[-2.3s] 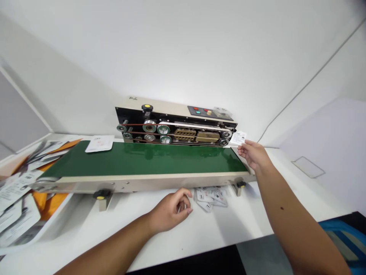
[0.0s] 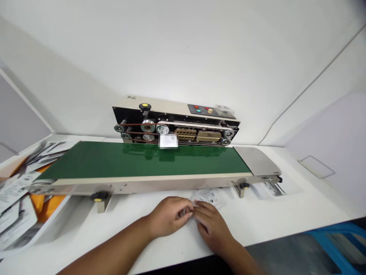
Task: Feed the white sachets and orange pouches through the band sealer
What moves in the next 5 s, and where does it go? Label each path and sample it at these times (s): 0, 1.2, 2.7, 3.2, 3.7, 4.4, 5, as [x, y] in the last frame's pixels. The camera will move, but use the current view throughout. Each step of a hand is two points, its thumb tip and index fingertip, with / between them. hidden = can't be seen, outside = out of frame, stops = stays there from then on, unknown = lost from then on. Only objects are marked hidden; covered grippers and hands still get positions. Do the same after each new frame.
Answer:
white sachet with black print: [195, 206] [199, 206] [231, 142] [215, 143] stops
white sachet with black print: hidden hidden [206, 210] [206, 210] [204, 207] [196, 214] [199, 208]
left hand: [189, 214]/[193, 213] [186, 214]/[198, 212] [191, 217]/[197, 205] [190, 216]/[197, 207] [191, 215]/[194, 211] [194, 220]/[198, 208] [188, 213]/[189, 214]
right hand: [202, 221]/[186, 211] [207, 210]/[197, 202] [234, 147]/[235, 145] [235, 156]/[238, 148] [207, 217]/[204, 194] [209, 222]/[201, 218] [201, 212]/[199, 202]

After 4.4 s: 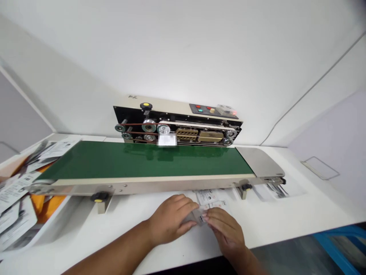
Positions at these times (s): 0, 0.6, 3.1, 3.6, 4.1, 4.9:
white sachet with black print: [197, 216] [200, 210] [189, 230] [196, 217] [204, 198] [231, 143]
left hand: [196, 223]/[200, 210] [189, 215]/[190, 216] unknown
right hand: [211, 224]/[202, 220] [203, 214]/[201, 203] [199, 215]/[196, 215] [201, 207]/[200, 209] [217, 204]/[214, 197] [237, 146]/[236, 143]

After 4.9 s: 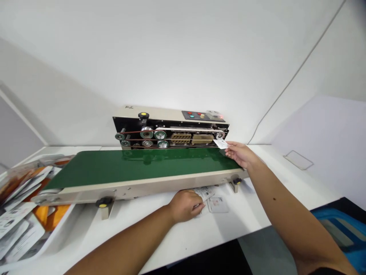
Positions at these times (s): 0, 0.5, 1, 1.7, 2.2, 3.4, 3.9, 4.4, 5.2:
white sachet with black print: [221, 143] [57, 165] stops
white sachet with pink print: [217, 205] [210, 200] [214, 198] [212, 199] [242, 159] [222, 144] [56, 164] stops
white sachet with pink print: hidden hidden hidden hidden [217, 205] [217, 205] [217, 205] [211, 206] [216, 215]
left hand: [203, 205]/[200, 209] [201, 213]/[206, 202] [202, 200]/[211, 195] [204, 196]/[204, 193] [209, 210]/[209, 201] [206, 209]/[209, 206] [207, 217]/[208, 201] [205, 216]/[209, 198] [209, 215]/[216, 203]
right hand: [226, 146]/[225, 143] [217, 195]/[211, 190] [212, 201]/[206, 195] [224, 197]/[223, 192] [243, 167]/[241, 167] [226, 147]/[225, 146] [225, 179]/[221, 173] [210, 211]/[208, 194] [219, 207]/[215, 207]

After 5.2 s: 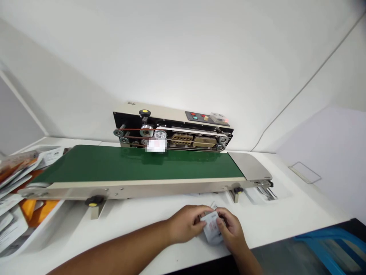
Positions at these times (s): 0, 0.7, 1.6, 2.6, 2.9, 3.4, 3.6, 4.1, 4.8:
white sachet with pink print: [212, 227] [208, 227] [206, 208] [218, 152] [45, 157] stops
white sachet with pink print: hidden hidden hidden [215, 217] [215, 217] [217, 212] [215, 220] [211, 231] [210, 222]
left hand: [205, 226]/[214, 213] [204, 226]/[204, 212] [209, 211]/[201, 207] [204, 218]/[206, 215] [203, 218]/[205, 215] [200, 215]/[202, 215] [201, 218]/[205, 208] [207, 229]/[214, 211] [207, 225]/[207, 209]
right hand: [216, 217]/[212, 217] [212, 220]/[209, 219] [220, 221]/[214, 211] [226, 153]/[225, 152] [233, 160]/[233, 156] [216, 218]/[215, 202] [215, 219]/[212, 204] [210, 217]/[213, 200] [216, 215]/[212, 222]

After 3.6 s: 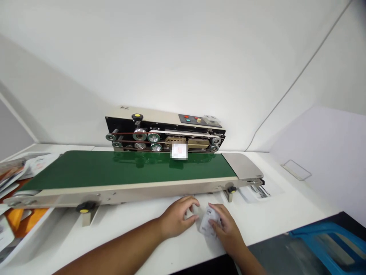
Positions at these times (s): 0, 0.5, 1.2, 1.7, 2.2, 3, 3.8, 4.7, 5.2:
white sachet with pink print: [210, 222] [205, 232] [204, 224] [235, 159] [215, 150] [41, 162] stops
left hand: [196, 220]/[199, 209] [202, 231]/[208, 213] [202, 227]/[201, 211] [201, 221]/[198, 206] [199, 221]/[201, 206] [197, 218]/[197, 222] [199, 232]/[199, 236] [196, 213]/[193, 195] [193, 223]/[198, 204]
right hand: [211, 220]/[207, 205] [205, 219]/[208, 201] [211, 217]/[207, 224] [242, 163]/[241, 162] [219, 153]/[221, 152] [199, 211]/[199, 193] [176, 196]/[177, 190] [202, 266]/[189, 231] [205, 259]/[192, 236]

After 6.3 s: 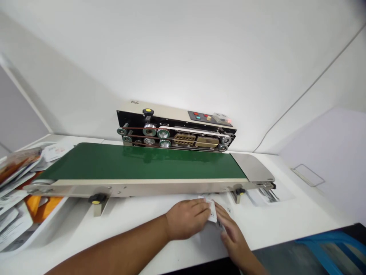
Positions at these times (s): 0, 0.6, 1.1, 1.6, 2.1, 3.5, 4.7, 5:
white sachet with pink print: [210, 214] [210, 229] [210, 218] [227, 198] [228, 150] [176, 146] stops
white sachet with pink print: hidden [218, 207] [218, 207] [218, 207] [218, 207] [208, 208] [208, 200] [239, 151]
left hand: [204, 219]/[212, 211] [206, 218]/[210, 215] [206, 212]/[205, 204] [213, 222]/[206, 211] [205, 221]/[208, 214] [205, 210]/[206, 199] [208, 206]/[204, 204] [207, 212]/[204, 203]
right hand: [217, 230]/[209, 207] [212, 221]/[210, 225] [219, 217]/[218, 217] [226, 199]/[224, 199] [230, 150]/[231, 153] [204, 216]/[208, 195] [212, 207]/[210, 204] [242, 154]/[240, 153]

